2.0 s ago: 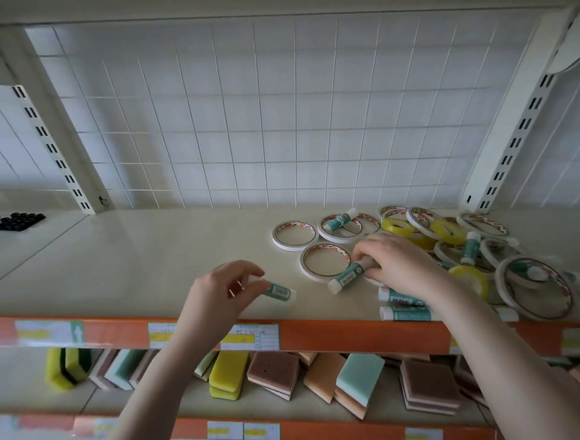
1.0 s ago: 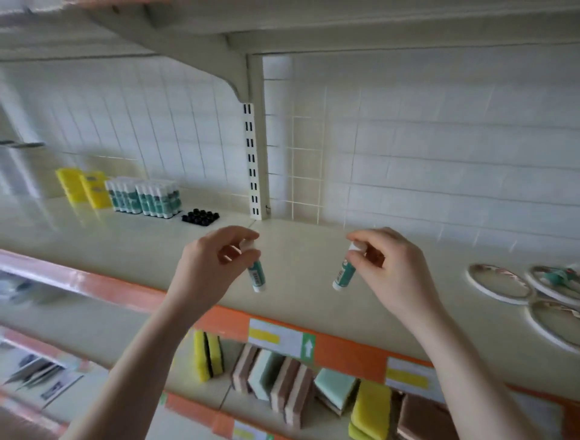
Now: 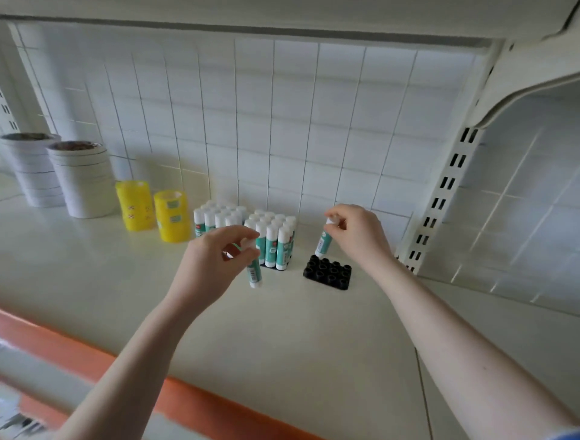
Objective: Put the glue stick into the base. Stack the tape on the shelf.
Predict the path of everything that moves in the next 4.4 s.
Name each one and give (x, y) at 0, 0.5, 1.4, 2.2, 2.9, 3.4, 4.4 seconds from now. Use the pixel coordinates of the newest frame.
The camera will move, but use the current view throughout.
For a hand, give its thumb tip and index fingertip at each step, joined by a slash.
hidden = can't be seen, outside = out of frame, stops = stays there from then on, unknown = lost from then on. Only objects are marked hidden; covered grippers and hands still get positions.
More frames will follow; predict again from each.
green and white glue stick: (253, 265) (249, 265) (309, 240) (329, 245) stops
left hand: (253, 250)/(259, 238) (250, 253)/(256, 240) (313, 224)/(320, 217) (338, 230)/(340, 224) (333, 233)/(336, 231) (339, 237)/(342, 229) (494, 366)/(484, 322)
right hand: (330, 223)/(325, 212) (321, 231)/(321, 227) (383, 265)/(382, 258) (381, 285)/(381, 288) (381, 286)/(381, 286) (403, 281)/(407, 267) outside

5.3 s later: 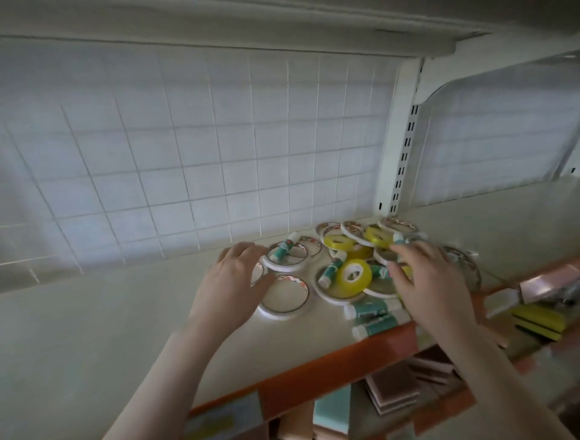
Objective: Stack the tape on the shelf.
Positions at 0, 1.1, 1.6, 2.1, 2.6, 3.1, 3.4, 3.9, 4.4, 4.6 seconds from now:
green and white glue stick: (285, 247) (285, 246) (285, 244) (274, 230) (142, 305) outside outside outside outside outside
small yellow tape roll: (379, 236) (381, 229) (380, 227) (380, 226) (276, 269) outside outside outside outside outside
left hand: (272, 268)/(269, 244) (295, 241)/(289, 231) (293, 237)/(286, 233) (286, 227)/(283, 220) (141, 294)/(140, 286) outside outside outside outside outside
right hand: (392, 267)/(395, 252) (370, 235)/(358, 210) (366, 233)/(357, 204) (367, 230)/(356, 201) (258, 274)/(251, 239) outside outside outside outside outside

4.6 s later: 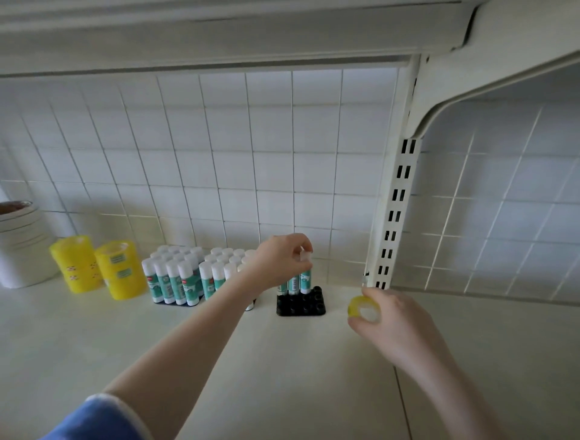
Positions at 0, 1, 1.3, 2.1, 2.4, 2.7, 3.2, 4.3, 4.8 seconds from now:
small yellow tape roll: (364, 310) (380, 310) (374, 300) (85, 252) (62, 231) (77, 234) (82, 238) (66, 241) (66, 241)
left hand: (306, 256)/(310, 252) (309, 269)/(319, 253) (296, 253)/(301, 234) outside outside outside outside outside (97, 359)/(111, 325)
right hand: (348, 304)/(358, 283) (363, 303)/(375, 267) (359, 297)/(364, 263) (53, 266)/(72, 233) (34, 247)/(53, 215) (53, 248)/(72, 220) (56, 249)/(75, 226) (79, 243)/(101, 222) (261, 391)/(282, 374)

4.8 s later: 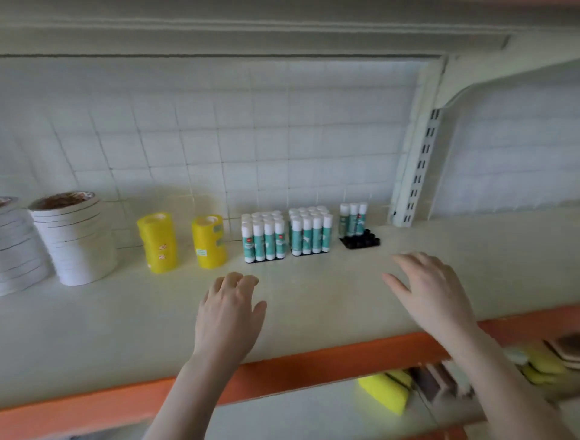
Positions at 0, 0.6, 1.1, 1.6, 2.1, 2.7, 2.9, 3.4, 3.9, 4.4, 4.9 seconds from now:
thin white tape roll: hidden hidden outside outside outside outside outside outside outside (546, 233) (386, 214)
thin white tape roll: hidden outside outside outside outside outside outside outside outside (520, 270) (312, 257)
left hand: (264, 293)/(256, 271) outside/(562, 255) outside outside outside outside outside outside outside (562, 290)/(547, 285) (343, 274)/(334, 270)
right hand: (389, 280)/(399, 266) outside outside outside outside outside outside outside outside (564, 259)/(569, 255) (398, 236)/(405, 235)

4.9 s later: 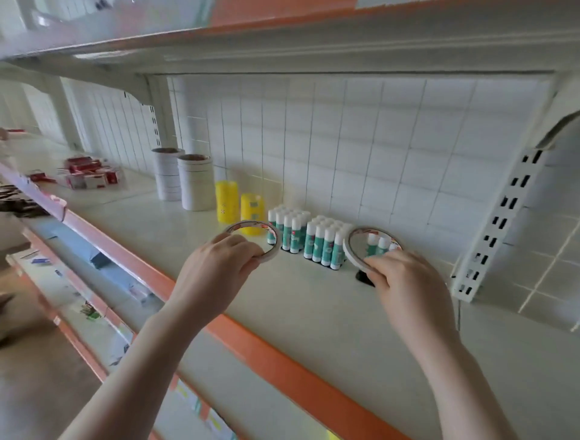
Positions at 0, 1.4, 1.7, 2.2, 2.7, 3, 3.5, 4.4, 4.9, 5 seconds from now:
thin white tape roll: (372, 250) (196, 155) stops
thin white tape roll: (251, 241) (143, 146) (146, 144) (154, 143) (166, 146) stops
left hand: (256, 264)/(258, 259) (136, 152)/(140, 152) (138, 147)/(145, 151) (145, 147)/(152, 149) (159, 149)/(164, 149) (162, 150)/(167, 151) (161, 151)/(168, 151) (143, 172)/(147, 158) (156, 218)/(164, 200) (162, 225)/(173, 206)
right hand: (374, 280)/(373, 280) (189, 156)/(188, 156) (187, 159)/(184, 159) (189, 161)/(186, 160) (188, 161)/(183, 157) (186, 161)/(184, 154) (191, 164)/(188, 156) (206, 196)/(209, 188) (196, 260)/(205, 248) (201, 276)/(210, 265)

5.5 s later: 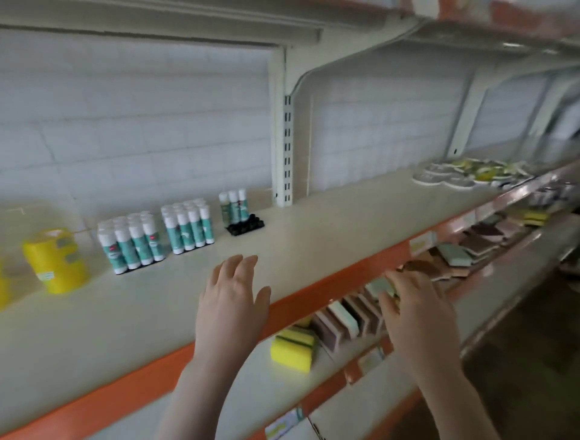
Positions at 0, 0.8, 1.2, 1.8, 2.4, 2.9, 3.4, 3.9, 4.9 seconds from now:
yellow tape roll: hidden (509, 171) (509, 171) (509, 171) (506, 172) (506, 165) (508, 165) (499, 160) (361, 207)
yellow tape roll: (486, 172) (486, 172) (486, 172) (486, 172) (486, 172) (485, 172) (490, 170) (485, 162) (341, 231)
left hand: (266, 283)/(254, 249) (454, 184)/(445, 169) (466, 180)/(456, 170) (483, 170)/(471, 164) (487, 164)/(474, 160) (492, 170)/(471, 166) (498, 174)/(482, 166) (496, 164)/(469, 157) (349, 231)/(321, 212)
right hand: (381, 297)/(391, 277) (506, 191)/(507, 186) (513, 172)/(510, 166) (515, 168)/(503, 167) (510, 179)/(497, 165) (508, 172)/(499, 158) (511, 171)/(499, 159) (503, 166)/(488, 153) (362, 218)/(349, 196)

